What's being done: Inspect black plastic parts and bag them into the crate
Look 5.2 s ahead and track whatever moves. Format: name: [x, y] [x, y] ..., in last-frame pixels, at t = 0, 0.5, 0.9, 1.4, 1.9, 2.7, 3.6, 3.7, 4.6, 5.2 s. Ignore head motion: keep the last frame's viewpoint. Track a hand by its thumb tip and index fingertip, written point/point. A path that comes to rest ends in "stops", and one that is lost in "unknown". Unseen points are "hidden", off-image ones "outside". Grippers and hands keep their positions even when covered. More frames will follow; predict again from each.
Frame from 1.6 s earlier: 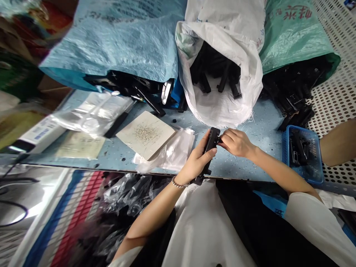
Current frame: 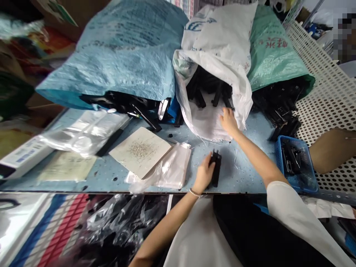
black plastic part: [215, 168] [230, 168] stops
black plastic part: [228, 101] [199, 133] [205, 148] [197, 147] [210, 166] stops
black plastic part: [217, 95] [217, 95] [217, 95] [217, 95] [213, 97] [196, 148] [201, 163] [201, 164] [203, 147] [191, 145]
right hand: [218, 118]/[216, 118] [211, 147]/[210, 139] [211, 133]/[215, 141] [202, 155]/[208, 161] [209, 100]/[210, 105] [206, 139]/[208, 149] [205, 149]/[215, 149] [205, 142]/[213, 148] [212, 154]/[211, 145] [212, 151]/[207, 139]

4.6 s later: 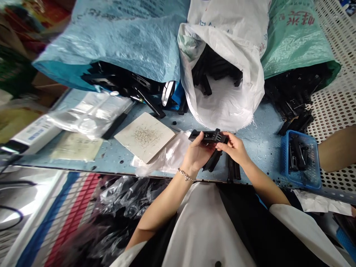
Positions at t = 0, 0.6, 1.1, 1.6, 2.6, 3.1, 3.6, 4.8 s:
black plastic part: [209, 137] [196, 134] [227, 158] stops
black plastic part: [205, 85] [205, 85] [206, 82] [211, 129] [211, 146] [211, 157] stops
black plastic part: hidden hidden hidden hidden [212, 83] [218, 106] [214, 151] [195, 162]
left hand: [204, 130]/[211, 134] [203, 135]/[194, 126] [212, 151]/[205, 138] [204, 119]/[216, 127] unknown
right hand: [217, 145]/[216, 136] [216, 142]/[212, 130] [207, 88]/[208, 87] unknown

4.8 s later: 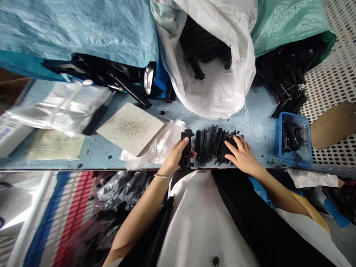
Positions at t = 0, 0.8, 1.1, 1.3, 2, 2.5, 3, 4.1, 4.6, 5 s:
black plastic part: [204, 146] [204, 146] [204, 146] [204, 146] [204, 146] [204, 146] [208, 145] [170, 160] [137, 186] [124, 215]
black plastic part: [186, 149] [195, 147] [188, 132] [175, 126] [174, 139] [167, 155] [125, 213] hidden hidden hidden
small clear plastic bag: hidden hidden [168, 142] [170, 141] [167, 143] [171, 147] [130, 208] hidden hidden hidden
small clear plastic bag: hidden hidden hidden hidden hidden hidden hidden [163, 145] [147, 172] [131, 210]
left hand: [189, 136]/[192, 145] [178, 146]/[176, 147] [168, 144]/[164, 149] [167, 147]/[167, 150] [153, 146]/[161, 135] [182, 173]/[191, 158] [133, 206]/[132, 208] [155, 152]/[161, 135] [162, 193]/[164, 178] [132, 205]/[128, 214]
right hand: [225, 153]/[224, 142] [206, 162]/[204, 149] [194, 147]/[193, 144] [184, 139]/[184, 142] [186, 148]/[182, 156] [177, 174]/[175, 160] [212, 133]/[197, 133] [185, 159]/[184, 165] [192, 160]/[185, 158] [231, 131]/[216, 128]

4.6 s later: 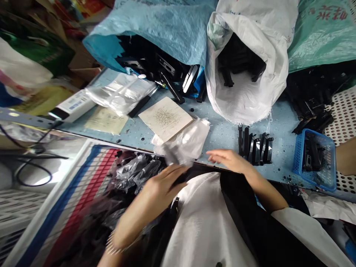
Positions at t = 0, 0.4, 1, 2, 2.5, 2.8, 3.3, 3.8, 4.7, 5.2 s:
black plastic part: [258, 149] [258, 149] [258, 149] [258, 149] [258, 149] [258, 149] [246, 150] [234, 145] [194, 161] hidden
black plastic part: [245, 144] [243, 145] [212, 140] [205, 147] [129, 202] [110, 220] hidden hidden hidden hidden
black plastic part: [175, 163] [144, 194] hidden hidden hidden hidden hidden hidden hidden hidden
small clear plastic bag: [175, 157] [146, 192] hidden hidden hidden hidden hidden hidden hidden hidden
small clear plastic bag: hidden hidden [193, 139] [202, 142] [133, 201] [110, 217] hidden hidden hidden hidden
small clear plastic bag: hidden hidden hidden hidden hidden hidden hidden [196, 137] [190, 153] hidden
left hand: [183, 180]/[187, 167] [148, 188]/[143, 195] [191, 137]/[189, 139] [207, 168]/[218, 157] [123, 196]/[128, 193] [129, 216]/[121, 229] [174, 155]/[175, 154] [192, 137]/[191, 138] [188, 168]/[195, 161] unknown
right hand: [215, 156]/[207, 153] [252, 138]/[237, 132] [227, 146]/[226, 150] [215, 153]/[216, 158] [247, 141]/[242, 137] [257, 140]/[254, 135] [248, 153]/[253, 152] [231, 151]/[228, 154] [210, 164]/[203, 162] [263, 153]/[266, 154]

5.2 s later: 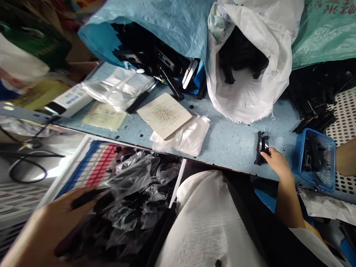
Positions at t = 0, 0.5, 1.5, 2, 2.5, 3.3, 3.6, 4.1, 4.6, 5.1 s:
black plastic part: [263, 147] [227, 144] [203, 142] [139, 182] hidden hidden hidden hidden hidden hidden
black plastic part: hidden hidden hidden hidden hidden hidden [238, 96] [242, 116] [241, 120] [231, 147]
small clear plastic bag: hidden [195, 133] [198, 135] [149, 175] hidden hidden hidden hidden hidden hidden
right hand: [262, 152]/[266, 153] [230, 148]/[227, 147] [205, 148]/[204, 151] [207, 156]/[203, 153] [215, 151]/[213, 151] [253, 88]/[252, 85] [243, 90]/[242, 86] [247, 103]/[245, 109] [233, 141]/[235, 142] [307, 108]/[312, 108]

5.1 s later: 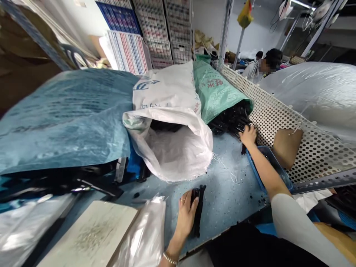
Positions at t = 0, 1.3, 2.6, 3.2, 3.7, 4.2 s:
black plastic part: [197, 211] [205, 211] stops
black plastic part: [245, 139] [219, 177] [182, 195] [189, 208] [191, 226] hidden
black plastic part: hidden [236, 149] [236, 149] [232, 153] [197, 198] [198, 208]
left hand: [193, 198]/[192, 190] [207, 198]/[209, 192] [183, 197]/[175, 180] [191, 203]/[187, 191] [196, 192]/[200, 189] unknown
right hand: [236, 136]/[239, 133] [229, 167]/[231, 172] [191, 217]/[197, 218] [229, 157]/[228, 153] [205, 183]/[204, 182] [200, 183]/[203, 195]

